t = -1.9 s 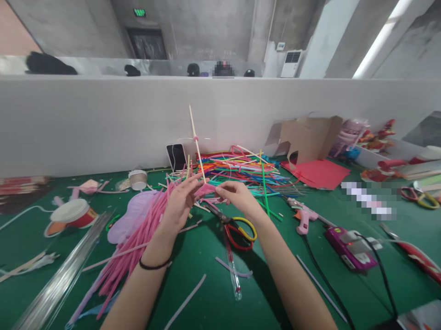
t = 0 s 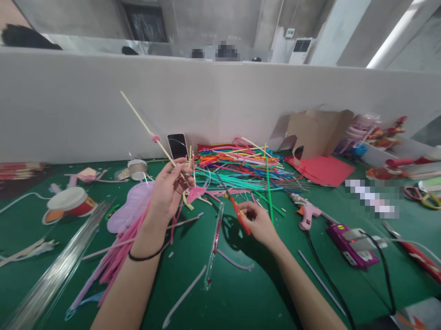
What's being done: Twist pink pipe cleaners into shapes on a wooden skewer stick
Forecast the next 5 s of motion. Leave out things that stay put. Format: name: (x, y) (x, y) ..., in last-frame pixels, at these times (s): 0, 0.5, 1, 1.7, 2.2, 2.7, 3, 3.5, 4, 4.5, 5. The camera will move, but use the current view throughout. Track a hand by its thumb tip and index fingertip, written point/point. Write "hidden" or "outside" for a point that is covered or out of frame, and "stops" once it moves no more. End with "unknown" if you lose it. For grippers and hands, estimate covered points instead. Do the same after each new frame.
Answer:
wooden skewer with pink pipe cleaner shapes: (159, 144) (222, 170) (216, 167) (241, 189) (231, 179) (230, 174) (227, 173) (236, 181) (243, 186) (239, 182) (234, 178)
scissors with red and yellow handles: (238, 211) (246, 203) (235, 203) (248, 204) (244, 198) (250, 192) (249, 194) (244, 205) (246, 212) (248, 208) (245, 205)
left hand: (184, 164)/(186, 162) (238, 193)/(232, 198) (229, 192)/(221, 197) (238, 202)/(225, 216) (230, 198)/(218, 207) (231, 193)/(219, 203) (229, 193)/(220, 201) (233, 199)/(233, 199) (241, 203)/(234, 211) (236, 197)/(221, 209) (233, 194)/(223, 208)
right hand: (236, 215)/(237, 213) (242, 198)/(236, 211) (247, 205)/(238, 210) (252, 199)/(253, 208) (251, 197)/(253, 207) (259, 189)/(257, 200) (255, 191)/(254, 203) (244, 201)/(241, 210) (242, 203)/(237, 216) (247, 196)/(241, 209) (246, 194)/(240, 206)

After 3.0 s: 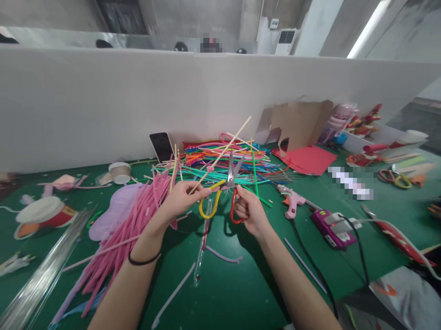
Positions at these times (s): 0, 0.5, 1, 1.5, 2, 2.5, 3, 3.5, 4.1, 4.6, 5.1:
wooden skewer with pink pipe cleaner shapes: (209, 171) (220, 177) (227, 182) (222, 178) (217, 175) (201, 165) (168, 154) (159, 155) (171, 162) (174, 156) (192, 174)
scissors with red and yellow handles: (227, 190) (224, 201) (226, 208) (227, 203) (225, 201) (221, 193) (237, 202) (209, 221) (207, 223) (231, 201) (240, 200)
left hand: (212, 190)/(204, 199) (217, 195)/(218, 196) (225, 199)/(219, 207) (220, 194)/(206, 207) (217, 191)/(208, 206) (208, 182)/(204, 195) (170, 157)/(175, 169) (161, 154)/(165, 157) (171, 158)/(174, 163) (177, 157)/(182, 162) (195, 180)/(205, 188)
right hand: (239, 186)/(239, 198) (228, 197)/(227, 206) (226, 199)/(223, 212) (231, 191)/(227, 205) (230, 189)/(225, 202) (224, 203)/(212, 198) (223, 212)/(226, 202) (217, 228)/(213, 211) (213, 225)/(213, 211) (221, 205)/(221, 205) (226, 205)/(229, 201)

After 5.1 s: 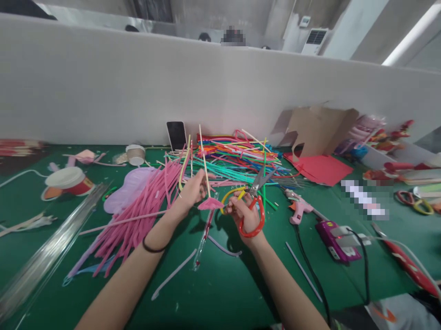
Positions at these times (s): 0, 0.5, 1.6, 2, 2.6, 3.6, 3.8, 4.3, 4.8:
wooden skewer with pink pipe cleaner shapes: (205, 165) (206, 174) (203, 179) (200, 175) stops
scissors with red and yellow handles: (251, 196) (241, 205) (229, 213) (224, 221) (217, 229) (213, 229) (213, 230) (210, 230) (207, 234)
left hand: (207, 171)/(216, 181) (199, 215)/(198, 203) (199, 220)/(192, 201) (189, 215)/(167, 192) (182, 209)/(168, 193) (186, 210)/(184, 203) (186, 209)/(183, 200) (184, 210)/(179, 210) (180, 210)/(178, 209)
right hand: (234, 199)/(237, 197) (232, 205)/(237, 204) (224, 218)/(230, 211) (223, 232)/(227, 217) (222, 235)/(225, 224) (217, 240)/(222, 226) (210, 242)/(219, 229) (207, 242)/(218, 239) (210, 241)/(217, 239)

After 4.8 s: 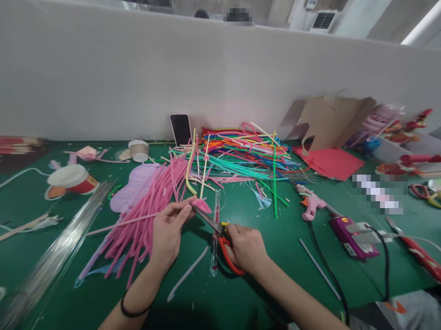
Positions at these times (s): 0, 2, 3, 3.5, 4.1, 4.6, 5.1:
wooden skewer with pink pipe cleaner shapes: (205, 169) (206, 167) (218, 168) (172, 208) (148, 208) (139, 219) (138, 232)
scissors with red and yellow handles: (220, 232) (245, 213) (259, 219) stops
right hand: (222, 238)/(228, 236) (241, 211)/(252, 220) (233, 209)/(227, 209) (226, 228)/(225, 236) (223, 222)/(218, 227) (228, 217)/(223, 226) (228, 217)/(227, 228)

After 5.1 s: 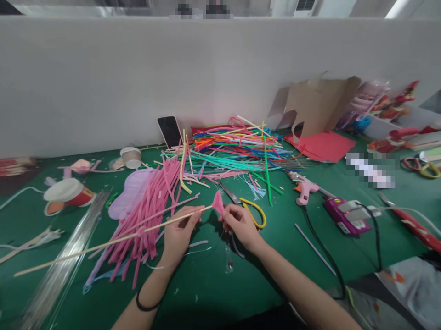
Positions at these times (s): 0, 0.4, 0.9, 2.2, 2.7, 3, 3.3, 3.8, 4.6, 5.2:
wooden skewer with pink pipe cleaner shapes: (134, 236) (138, 237) (140, 259) (206, 276) (207, 275) (207, 276) (213, 261) (213, 271) stops
short pink pipe cleaner piece: hidden hidden hidden hidden hidden hidden hidden (209, 181) (217, 197) (216, 211)
left hand: (200, 213)/(204, 208) (204, 215)/(208, 211) (184, 210)/(187, 200) (209, 204)/(205, 213) (207, 206)/(203, 213) (206, 205)/(202, 213) (193, 196)/(194, 197) (198, 206)/(197, 209) (204, 208)/(201, 205) (204, 206)/(206, 203)
right hand: (221, 211)/(222, 222) (220, 210)/(218, 219) (232, 195)/(215, 202) (208, 200)/(214, 211) (205, 202)/(212, 212) (206, 202)/(212, 213) (219, 193)/(217, 195) (216, 180)/(216, 182) (227, 202)/(222, 196) (223, 210)/(222, 210)

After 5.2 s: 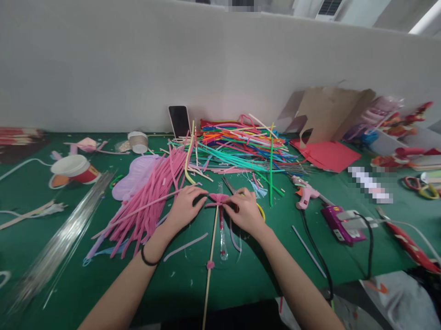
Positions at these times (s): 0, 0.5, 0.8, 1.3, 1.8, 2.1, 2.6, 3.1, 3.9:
wooden skewer with pink pipe cleaner shapes: (211, 258) (211, 258) (211, 258) (211, 258) (211, 258) (211, 258) (211, 258) (202, 241) (216, 247)
long pink pipe cleaner: hidden hidden hidden (213, 157) (274, 180) (267, 178) (271, 174) (290, 176) (259, 178)
left hand: (206, 198)/(208, 195) (186, 187)/(180, 181) (178, 182)/(177, 178) (192, 190)/(193, 183) (193, 193)/(195, 187) (173, 180)/(171, 176) (195, 193)/(194, 190) (210, 196)/(203, 208) (217, 202)/(220, 211)
right hand: (225, 204)/(223, 204) (235, 194)/(232, 186) (235, 194)/(232, 185) (231, 195)/(228, 187) (260, 182)/(253, 184) (254, 182)/(248, 185) (253, 183)/(247, 187) (270, 178)/(263, 183) (247, 187)/(241, 188)

